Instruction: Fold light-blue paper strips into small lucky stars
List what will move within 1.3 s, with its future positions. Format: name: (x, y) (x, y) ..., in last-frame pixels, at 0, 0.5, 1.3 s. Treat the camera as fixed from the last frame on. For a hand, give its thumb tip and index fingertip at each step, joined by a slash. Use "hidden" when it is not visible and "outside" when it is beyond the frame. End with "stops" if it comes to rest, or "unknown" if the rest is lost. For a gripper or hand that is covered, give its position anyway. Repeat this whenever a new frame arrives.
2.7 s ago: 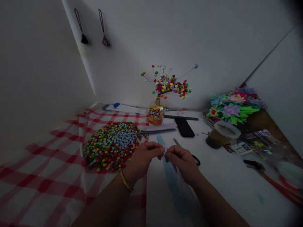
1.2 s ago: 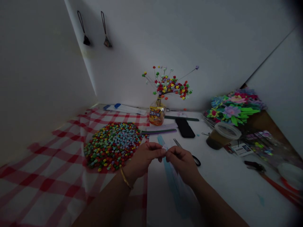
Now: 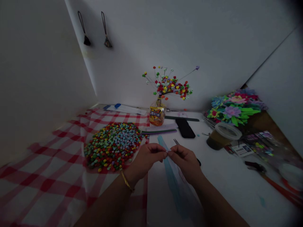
right hand: (168, 151)/(169, 155) (168, 154)/(170, 154) (171, 158)/(165, 156)

